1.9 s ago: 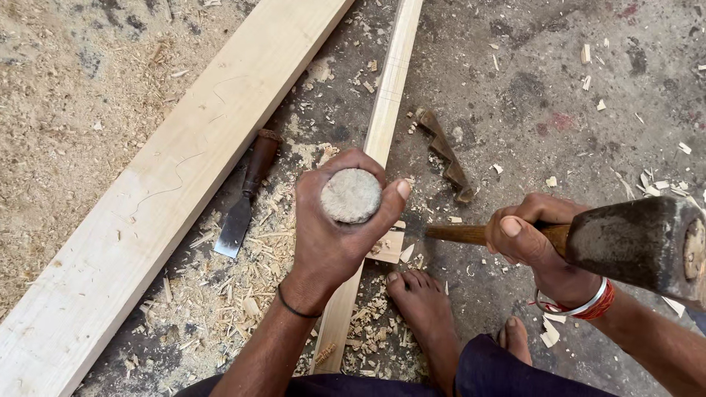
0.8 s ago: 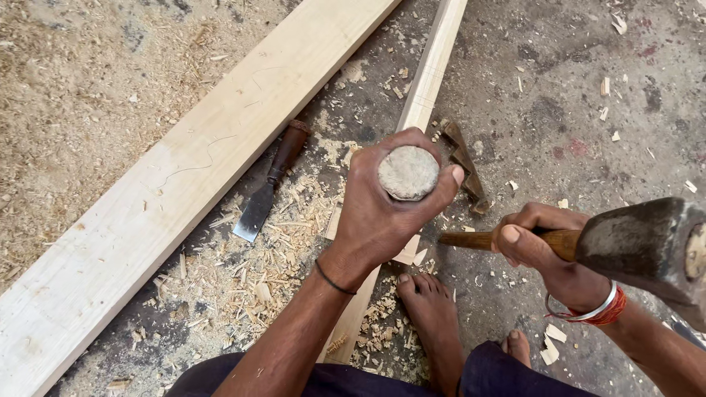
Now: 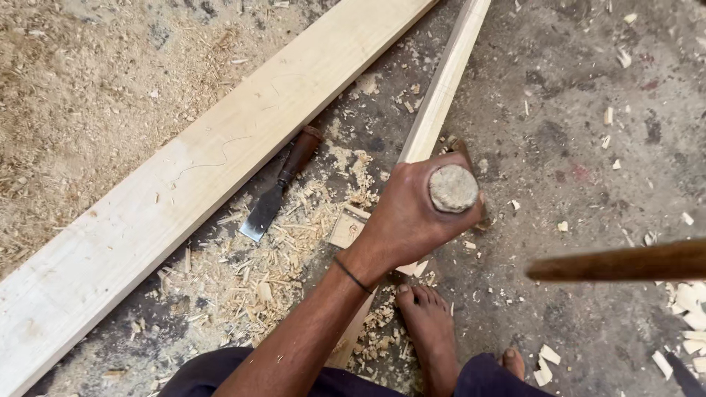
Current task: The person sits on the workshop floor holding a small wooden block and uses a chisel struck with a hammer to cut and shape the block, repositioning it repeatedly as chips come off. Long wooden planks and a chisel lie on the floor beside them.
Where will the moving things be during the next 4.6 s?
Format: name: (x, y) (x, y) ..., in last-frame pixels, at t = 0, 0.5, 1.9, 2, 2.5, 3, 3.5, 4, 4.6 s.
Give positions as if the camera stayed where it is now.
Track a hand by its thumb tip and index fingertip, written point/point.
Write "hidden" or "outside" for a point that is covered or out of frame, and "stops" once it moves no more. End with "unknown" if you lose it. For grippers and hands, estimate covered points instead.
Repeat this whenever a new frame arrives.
chisel with round pale-topped handle: (452, 189) (447, 208) (419, 297) (416, 265) (379, 186) (380, 187) (417, 215) stops
wooden-handled adze hammer: (634, 265) (652, 311) (597, 266) (604, 260) (604, 267) (599, 271) (596, 266) (511, 184) (499, 187)
left hand: (478, 206)/(469, 200) (477, 227)/(467, 215) (470, 271)/(452, 276) (452, 259)/(439, 262) (426, 189)/(407, 203) (430, 188)/(411, 203) (459, 222)/(444, 219) (469, 217)/(462, 196) (470, 221)/(463, 191)
right hand: (406, 301)/(406, 287) (406, 291)/(412, 285) (539, 249)/(539, 271) (551, 245)/(547, 269) (558, 248)/(548, 273) (547, 258)/(539, 281) (529, 247)/(524, 269) (497, 245)/(501, 247) (496, 246)/(507, 246)

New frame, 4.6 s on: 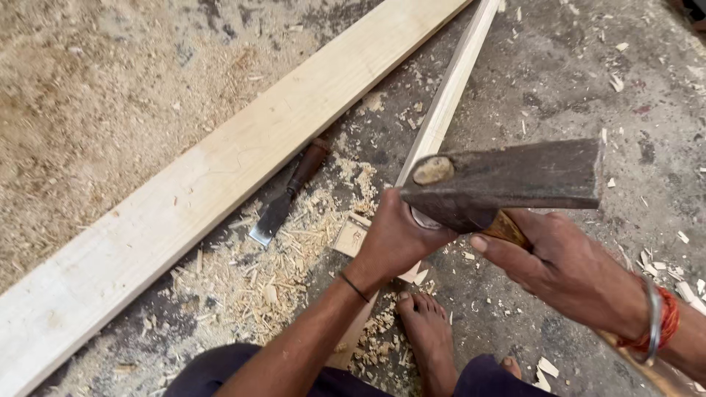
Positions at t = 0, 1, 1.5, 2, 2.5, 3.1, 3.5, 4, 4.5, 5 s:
chisel with round pale-topped handle: (425, 219) (428, 223) (431, 157) (388, 250) (394, 200) (445, 204) (434, 222) (415, 239) (423, 229) (445, 245)
wooden-handled adze hammer: (499, 198) (575, 274) (587, 241) (592, 268) (598, 272) (547, 281) (515, 205) (491, 231) (640, 211) (574, 275)
left hand: (471, 227)/(464, 200) (461, 235)/(453, 224) (470, 178)/(462, 175) (442, 255)/(427, 261) (439, 206)/(419, 220) (471, 216)/(462, 213) (471, 233)/(467, 208) (457, 253)/(452, 217) (456, 254)/(442, 238) (485, 249)/(477, 226)
right hand: (496, 254)/(507, 255) (551, 248)/(546, 244) (498, 247)/(501, 261) (518, 245)/(522, 273) (488, 249)/(489, 270) (403, 315)/(405, 304) (518, 234)/(494, 229) (435, 290)/(433, 277) (519, 264)/(510, 248) (515, 254)/(520, 275)

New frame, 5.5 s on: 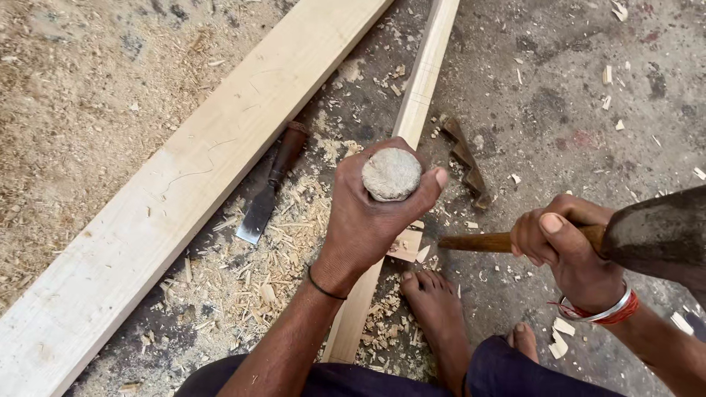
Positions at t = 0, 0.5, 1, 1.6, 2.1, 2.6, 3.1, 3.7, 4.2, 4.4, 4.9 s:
chisel with round pale-topped handle: (392, 174) (404, 177) (452, 194) (444, 181) (442, 177) (427, 195) (416, 198) (435, 210) (366, 165) (373, 165) (378, 167)
wooden-handled adze hammer: (612, 239) (612, 245) (608, 244) (620, 244) (657, 261) (632, 142) (543, 190) (611, 238) (610, 233) stops
left hand: (444, 180)/(427, 190) (453, 182)/(432, 192) (492, 206)/(477, 195) (480, 196)/(467, 192) (474, 194)/(462, 188) (459, 206)/(447, 199) (452, 210)/(445, 193) (469, 216)/(451, 210) (417, 164)/(401, 181) (423, 165)/(407, 181) (430, 166)/(409, 183)
right hand: (554, 219)/(558, 248) (555, 224)/(554, 252) (545, 230)/(545, 254) (535, 226)/(533, 242) (406, 276)/(409, 272) (461, 248)/(453, 239) (494, 243)/(487, 218) (544, 221)/(547, 248) (551, 213)/(553, 241) stops

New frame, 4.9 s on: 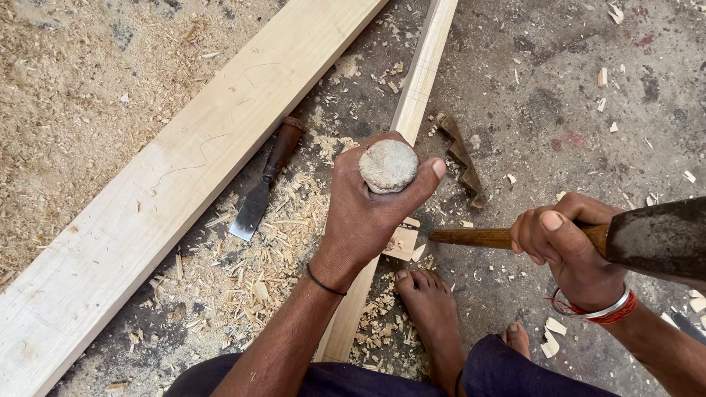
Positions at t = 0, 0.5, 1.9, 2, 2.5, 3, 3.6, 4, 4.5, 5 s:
chisel with round pale-topped handle: (388, 167) (391, 168) (415, 183) (416, 186) (404, 191) (400, 180) (352, 169) (345, 200) (354, 213) (365, 206)
wooden-handled adze hammer: (616, 238) (615, 239) (613, 255) (584, 241) (600, 235) (565, 139) (629, 136) (427, 155) (405, 178) (418, 183)
left hand: (443, 166)/(419, 183) (445, 169)/(423, 188) (454, 189)/(443, 182) (454, 192)/(443, 183) (441, 194)/(431, 195) (435, 188)/(425, 184) (399, 165)/(388, 176) (400, 186)/(395, 163) (399, 194)/(382, 183) (396, 207)/(384, 191)
right hand: (557, 217)/(559, 247) (559, 216)/(559, 246) (500, 209)/(509, 211) (495, 221)/(504, 216) (494, 221)/(493, 201) (499, 203)/(500, 192) (553, 202)/(569, 224) (434, 224)/(435, 195) (423, 227)/(423, 189) (437, 241)/(437, 217)

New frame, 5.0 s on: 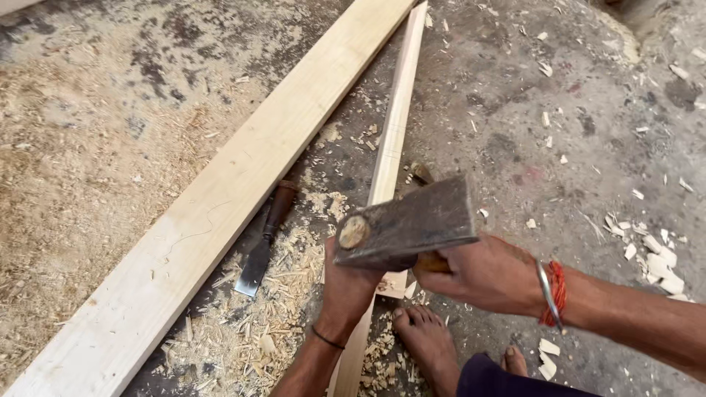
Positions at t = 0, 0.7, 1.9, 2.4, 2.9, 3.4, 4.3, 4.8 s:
chisel with round pale-topped handle: (366, 250) (379, 240) hidden hidden hidden (387, 183) (367, 225) (403, 173)
wooden-handled adze hammer: (408, 226) (549, 273) (389, 240) (403, 229) (422, 214) (532, 296) (559, 296) (577, 273)
left hand: (393, 248)/(381, 236) (403, 231)/(389, 232) (409, 249)/(391, 236) unknown
right hand: (431, 274)/(428, 254) (430, 300)/(435, 301) (435, 286)/(431, 272) unknown

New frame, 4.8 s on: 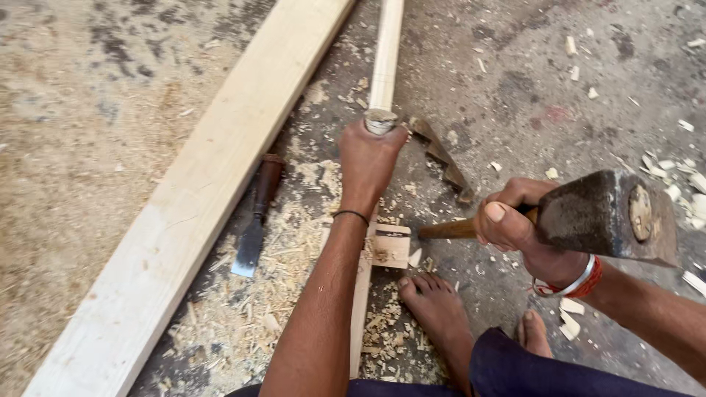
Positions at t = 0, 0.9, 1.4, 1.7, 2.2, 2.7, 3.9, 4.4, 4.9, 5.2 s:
chisel with round pale-topped handle: (379, 121) (385, 169) (386, 173) (393, 177) (386, 183) (394, 107) hidden hidden hidden (441, 207)
wooden-handled adze hammer: (574, 218) (577, 218) (566, 77) (626, 190) (500, 161) (589, 217) hidden hidden hidden (530, 153)
left hand: (398, 133)/(390, 125) (419, 173)/(409, 166) (419, 178)/(410, 169) (421, 179)/(413, 178) (420, 171)/(413, 166) (413, 117)/(403, 116) unknown
right hand: (481, 211)/(491, 235) (517, 221)/(529, 241) (433, 289)/(433, 277) (423, 279)/(433, 270) (481, 207)/(485, 211) (526, 209)/(534, 233) (401, 257)/(411, 268) unknown

